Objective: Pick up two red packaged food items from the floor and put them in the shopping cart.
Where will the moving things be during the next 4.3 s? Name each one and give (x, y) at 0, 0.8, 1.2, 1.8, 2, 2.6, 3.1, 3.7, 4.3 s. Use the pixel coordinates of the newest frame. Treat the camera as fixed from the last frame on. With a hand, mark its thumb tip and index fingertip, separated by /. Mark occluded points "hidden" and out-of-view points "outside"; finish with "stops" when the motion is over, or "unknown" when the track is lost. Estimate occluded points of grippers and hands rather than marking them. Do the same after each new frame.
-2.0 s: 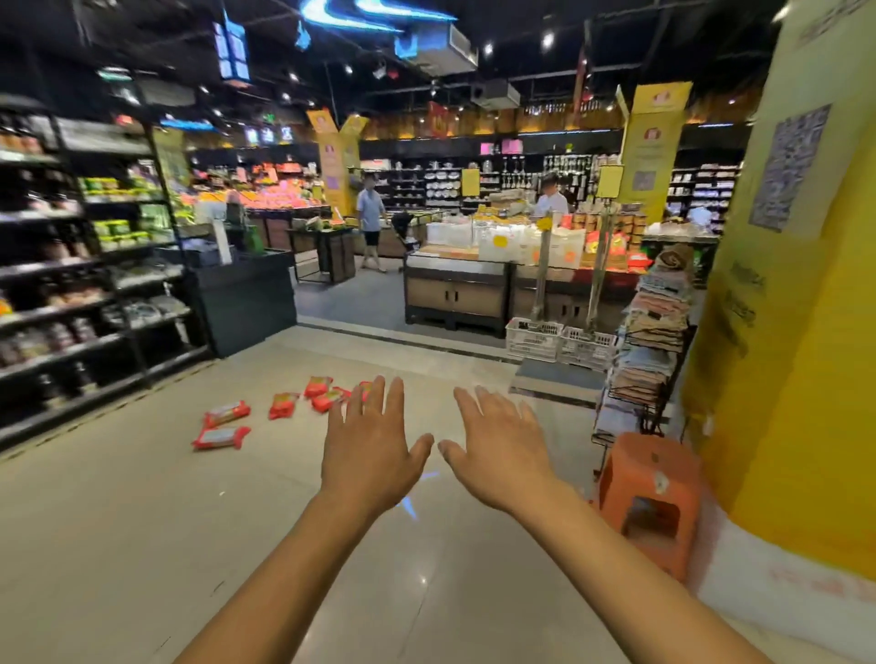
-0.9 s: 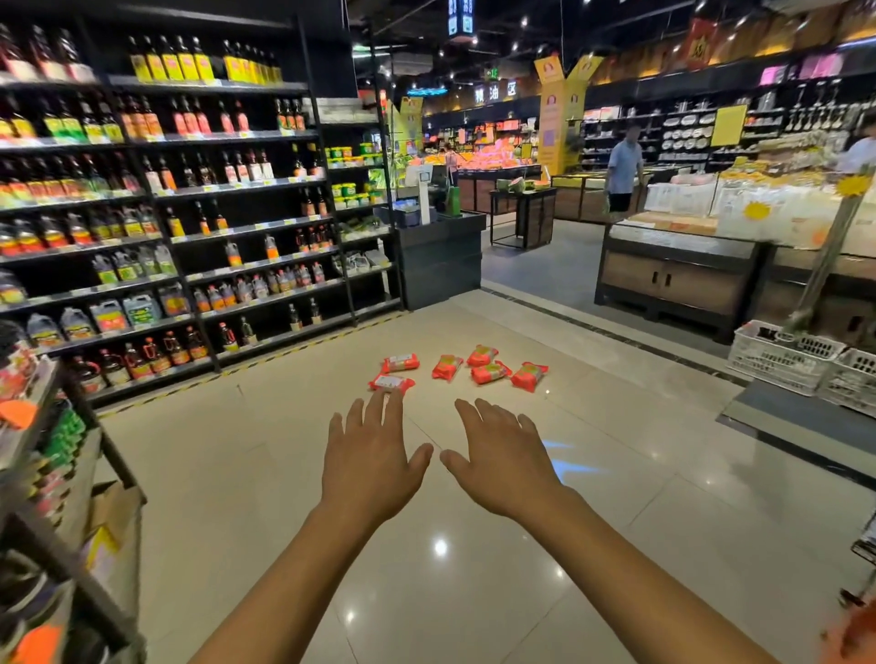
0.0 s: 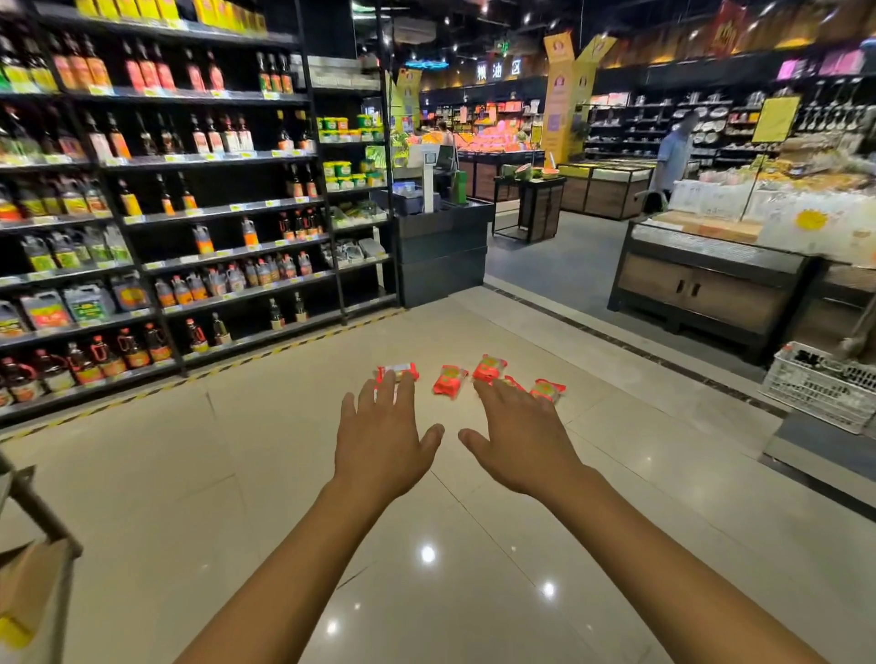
left hand: (440, 417)/(407, 363) (484, 285)/(461, 260) (465, 271)/(445, 249) (442, 242)/(426, 226) (436, 239)/(421, 225) (427, 226)/(414, 215) (409, 233)/(395, 224) (379, 264)/(367, 262) (385, 343)/(371, 348)
right hand: (459, 424)/(475, 375) (492, 289)/(497, 270) (477, 273)/(479, 257) (448, 244)/(451, 232) (441, 240)/(444, 229) (429, 226)/(430, 218) (411, 232)/(411, 225) (388, 262)/(387, 258) (393, 334)/(393, 332)

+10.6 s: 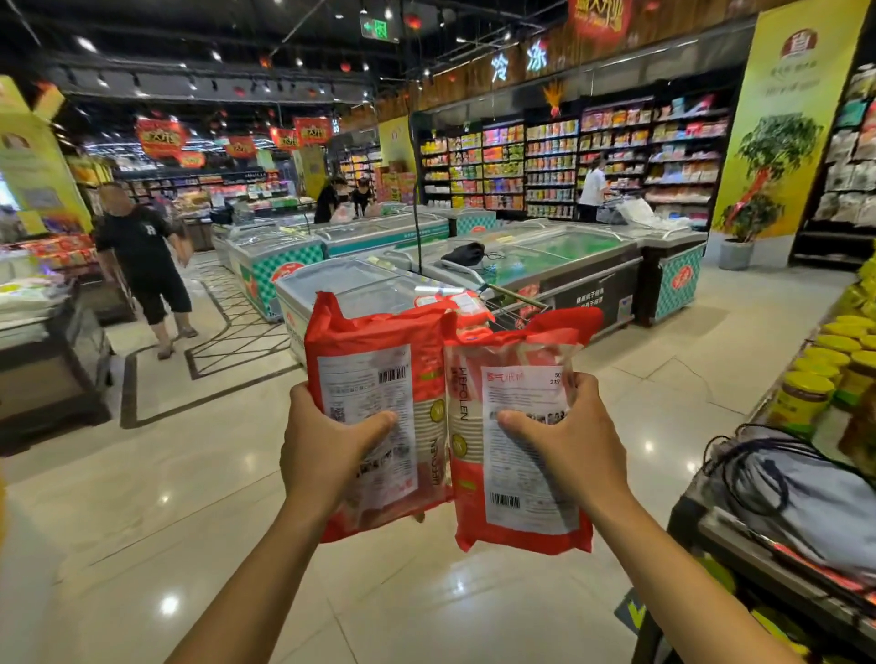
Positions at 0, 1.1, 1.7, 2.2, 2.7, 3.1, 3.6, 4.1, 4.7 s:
red plastic package: (379, 416) (399, 299) (411, 290) (420, 285) (406, 297) (404, 308) (403, 322) (411, 304) (427, 274)
red plastic package: (520, 433) (466, 302) (465, 290) (469, 273) (463, 279) (462, 290) (466, 300) (462, 282) (466, 254)
left hand: (393, 418)/(336, 392) (406, 295)/(378, 292) (416, 286)/(395, 283) (423, 280)/(404, 279) (407, 288)/(389, 293) (405, 296)/(388, 300) (403, 310)/(389, 315) (417, 292)/(401, 287) (400, 260)/(382, 247)
right hand: (495, 413)/(549, 382) (455, 295)/(480, 282) (457, 284)/(477, 276) (465, 270)/(478, 266) (459, 273)/(469, 272) (458, 282)/(467, 281) (460, 288)/(470, 294) (452, 279)/(458, 275) (401, 258)/(394, 245)

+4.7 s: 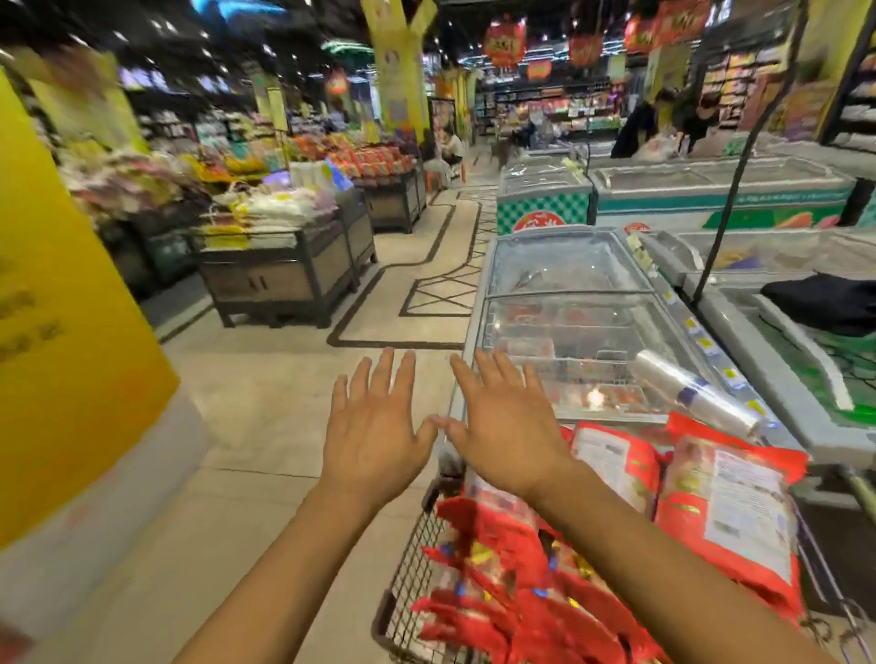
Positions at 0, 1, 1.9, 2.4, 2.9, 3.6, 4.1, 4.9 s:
left hand: (436, 407)/(407, 344) outside unknown
right hand: (436, 407)/(453, 344) outside unknown

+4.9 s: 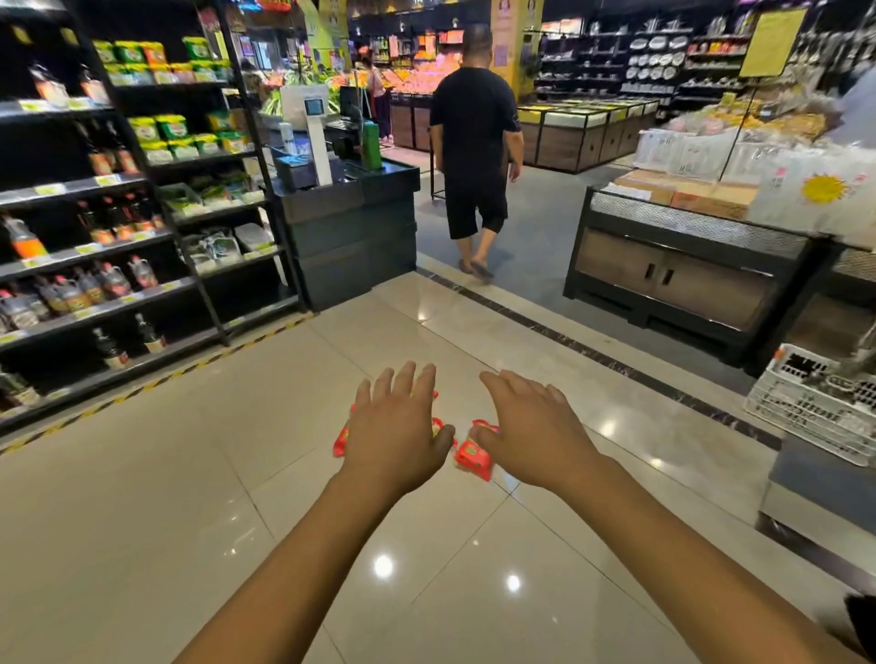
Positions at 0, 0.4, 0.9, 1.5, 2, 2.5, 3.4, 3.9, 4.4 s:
red plastic package: (438, 431) (438, 431) (438, 431) (438, 431) (438, 431) (427, 439) (426, 341) (333, 216) (207, 207)
red plastic package: (478, 450) (478, 450) (478, 450) (478, 450) (478, 450) (482, 446) (471, 344) (390, 210) (270, 196)
left hand: (456, 417)/(431, 356) (449, 345)/(432, 304) (456, 296)/(443, 272) (437, 305)/(430, 292) (440, 358)/(437, 353) (440, 430)/(435, 416) (431, 328)/(419, 323) (339, 198)/(316, 194) (215, 178)/(168, 182)
right hand: (470, 419)/(480, 369) (468, 348)/(477, 316) (478, 297)/(490, 281) (465, 308)/(479, 304) (467, 366)/(482, 366) (474, 432)/(494, 430) (463, 333)/(482, 330) (381, 203)/(404, 194) (266, 185)/(278, 171)

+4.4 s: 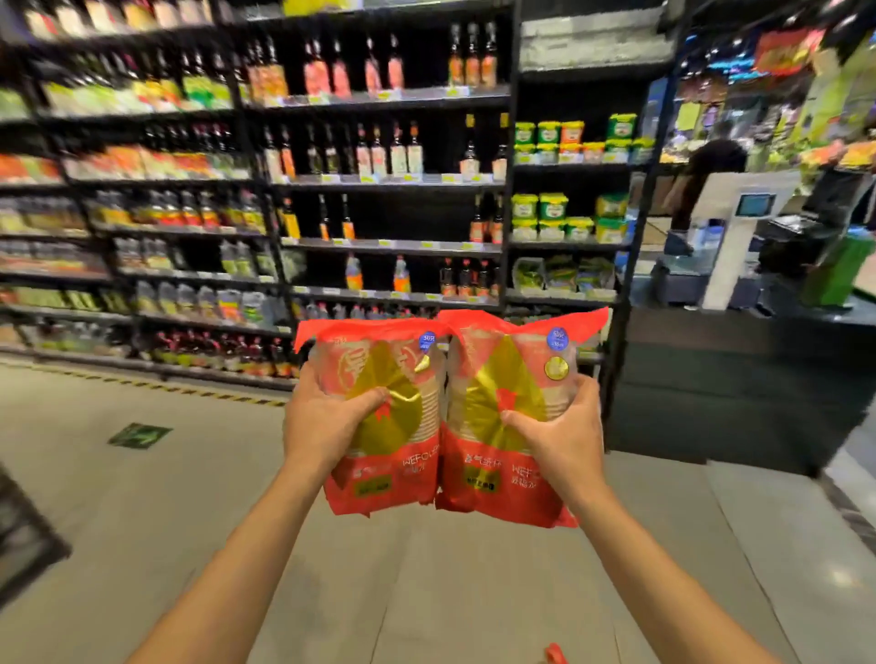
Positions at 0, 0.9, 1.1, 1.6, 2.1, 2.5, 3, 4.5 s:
red plastic package: (376, 413) outside hidden hidden hidden hidden hidden hidden
red plastic package: (513, 416) outside outside hidden hidden hidden hidden hidden
right hand: (498, 413)/(552, 381) outside outside unknown

